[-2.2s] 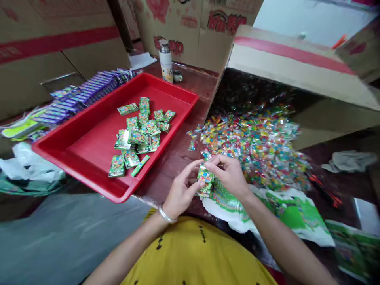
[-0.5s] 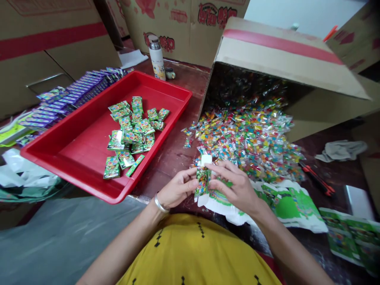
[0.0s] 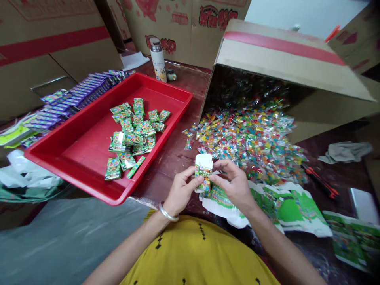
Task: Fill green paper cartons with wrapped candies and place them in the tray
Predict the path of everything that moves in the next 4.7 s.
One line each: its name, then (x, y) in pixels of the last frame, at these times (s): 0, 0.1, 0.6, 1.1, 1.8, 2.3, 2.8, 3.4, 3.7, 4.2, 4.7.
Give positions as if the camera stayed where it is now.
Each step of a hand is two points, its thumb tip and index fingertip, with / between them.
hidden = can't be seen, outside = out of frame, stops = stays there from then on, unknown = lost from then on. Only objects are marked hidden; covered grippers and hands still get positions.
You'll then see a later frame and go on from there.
green printed candy carton: (203, 176) (201, 175) (204, 174) (204, 180) (203, 182) (190, 184) (181, 166) (195, 170) (199, 176) (200, 175) (191, 159)
clear-wrapped candy: hidden hidden hidden hidden (203, 153) (197, 150) (195, 146) hidden hidden hidden hidden
left hand: (204, 178)/(206, 173) (203, 177)/(203, 172) (199, 178)/(194, 158) (202, 179)/(202, 169) (200, 179)/(200, 161) (188, 178)/(187, 171) (181, 174)/(178, 163) (195, 174)/(187, 155) (200, 175)/(198, 163) (200, 174)/(193, 161) (188, 155)/(188, 143)
right hand: (210, 176)/(215, 166) (208, 175)/(212, 171) (208, 171)/(211, 161) (208, 168)/(210, 169) (204, 165)/(209, 170) (193, 153)/(190, 151) (195, 143)/(195, 143) (199, 165)/(196, 157) (202, 165)/(202, 167) (200, 162)/(204, 162) (212, 158)/(207, 146)

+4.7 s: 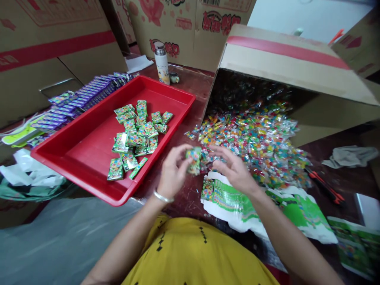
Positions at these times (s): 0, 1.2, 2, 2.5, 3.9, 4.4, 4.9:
green printed candy carton: (194, 161) (141, 104) stops
green printed candy carton: (208, 189) (209, 187) (205, 174) (209, 184) (188, 169) (202, 169) (208, 177)
clear-wrapped candy: hidden hidden hidden hidden (214, 150) (208, 156) hidden
left hand: (191, 157)/(191, 145) (208, 190)/(211, 178) (204, 177)/(194, 159) (207, 180)/(203, 168) (186, 176)/(186, 171) (203, 177)/(200, 170) (210, 183)/(207, 167)
right hand: (214, 161)/(210, 148) (222, 171)/(217, 164) (212, 175)/(215, 164) (215, 170)/(217, 169) (212, 148)/(216, 151) (209, 155)/(209, 158) (212, 169)/(207, 166)

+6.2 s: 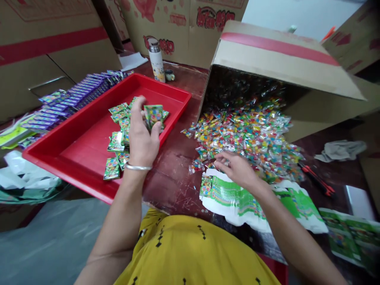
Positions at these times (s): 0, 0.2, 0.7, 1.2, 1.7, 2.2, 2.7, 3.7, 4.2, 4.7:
green printed candy carton: (154, 116) (129, 111) stops
green printed candy carton: (207, 186) (207, 186) (207, 182) (203, 182) (200, 174) (203, 172) (201, 180) (163, 152) (180, 162) (197, 165)
clear-wrapped candy: hidden hidden hidden hidden hidden hidden hidden (196, 163) (201, 159) (200, 153)
left hand: (168, 128)/(152, 105) (201, 175)/(187, 140) (203, 183)/(200, 182) (201, 184)/(209, 174) (201, 178)/(205, 174) (200, 177)/(196, 160) (200, 177)/(194, 164) (170, 157)/(160, 143) (180, 169)/(178, 161) (199, 174)/(195, 167)
right hand: (215, 164)/(213, 159) (209, 179)/(211, 170) (214, 168)/(215, 170) (213, 172)/(208, 161) (210, 174)/(214, 166) (207, 169)/(208, 158) (205, 167)/(208, 166) (202, 163)/(199, 161) (202, 158)/(203, 159) (204, 156)/(202, 159)

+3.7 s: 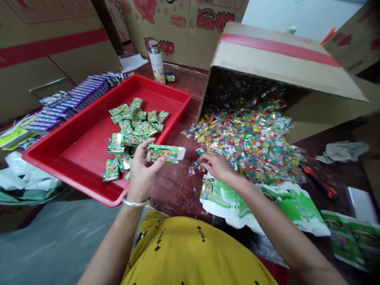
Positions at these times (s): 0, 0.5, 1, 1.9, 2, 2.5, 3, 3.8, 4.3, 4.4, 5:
green printed candy carton: (164, 154) (181, 163) (198, 167) (196, 167) (198, 168) (203, 176) (204, 179) (149, 123) (153, 125) stops
green printed candy carton: (207, 188) (207, 188) (207, 188) (207, 188) (207, 188) (207, 188) (207, 188) (207, 188) (198, 187) (195, 187) (192, 184)
fanned stack of flat green cartons: (229, 199) (229, 199) (229, 199) (229, 199) (229, 199) (229, 199) (229, 199) (229, 199) (223, 197) (219, 195) (217, 200)
clear-wrapped candy: (197, 165) (202, 160) (201, 155) hidden hidden hidden hidden hidden hidden hidden hidden
left hand: (170, 158)/(161, 144) (181, 171)/(179, 162) (200, 176)/(196, 169) (197, 176)/(190, 161) (198, 176)/(191, 158) (204, 178)/(194, 162) (204, 183)/(201, 162) (167, 142)/(154, 117) (210, 212)/(210, 185) (206, 211)/(205, 186) (190, 192)/(188, 180)
right hand: (202, 164)/(199, 162) (203, 159)/(204, 160) (205, 158)/(203, 160) (200, 168)/(195, 162) (201, 168)/(199, 158) (206, 165)/(209, 161) (204, 163)/(208, 168) (233, 178)/(238, 155) (216, 207)/(224, 182) (215, 200)/(221, 178) (200, 169)/(200, 172)

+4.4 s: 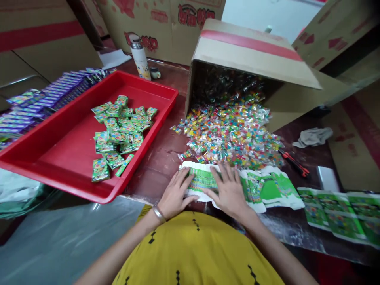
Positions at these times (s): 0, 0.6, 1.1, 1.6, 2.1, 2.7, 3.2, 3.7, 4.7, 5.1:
green printed candy carton: (186, 177) (181, 173) (186, 171) (187, 166) (192, 169) (190, 170) (184, 172) (164, 159) (181, 154) (184, 161)
left hand: (197, 198)/(195, 175) (181, 181)/(178, 171) (187, 173)/(192, 165) (189, 167)/(189, 162) (191, 171)/(189, 161) (189, 171)/(182, 160) (185, 173)/(184, 164) (164, 167)/(160, 159) (187, 165)/(177, 148) (188, 166)/(187, 156)
right hand: (205, 187)/(209, 166) (189, 159)/(189, 162) (193, 172)/(189, 160) (193, 168)/(194, 163) (196, 161)/(195, 159) (190, 159)/(194, 160) (192, 163)/(191, 168) (183, 155)/(181, 153) (189, 153)/(186, 144) (190, 157)/(188, 159)

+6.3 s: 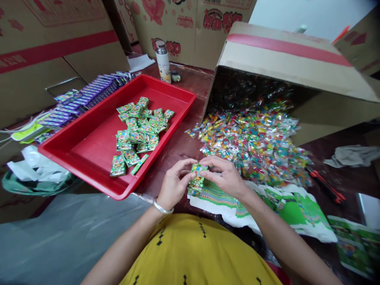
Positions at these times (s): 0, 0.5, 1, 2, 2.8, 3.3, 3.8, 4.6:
green printed candy carton: (198, 176) (119, 126) stops
green printed candy carton: (194, 191) (197, 184) (199, 182) (202, 174) (204, 180) (203, 180) (195, 190) (192, 196)
left hand: (195, 171)/(196, 160) (192, 183)/(185, 150) (196, 185)/(193, 181) (202, 175)/(202, 172) (204, 177)/(196, 165) (203, 180)/(200, 163) (197, 190)/(199, 175) (197, 195)/(197, 175)
right hand: (203, 171)/(200, 163) (198, 179)/(200, 171) (205, 167)/(207, 169) (208, 173)/(210, 174) (209, 167)/(212, 165) (207, 165)/(210, 170) (201, 178)/(204, 182) (196, 180)/(200, 182)

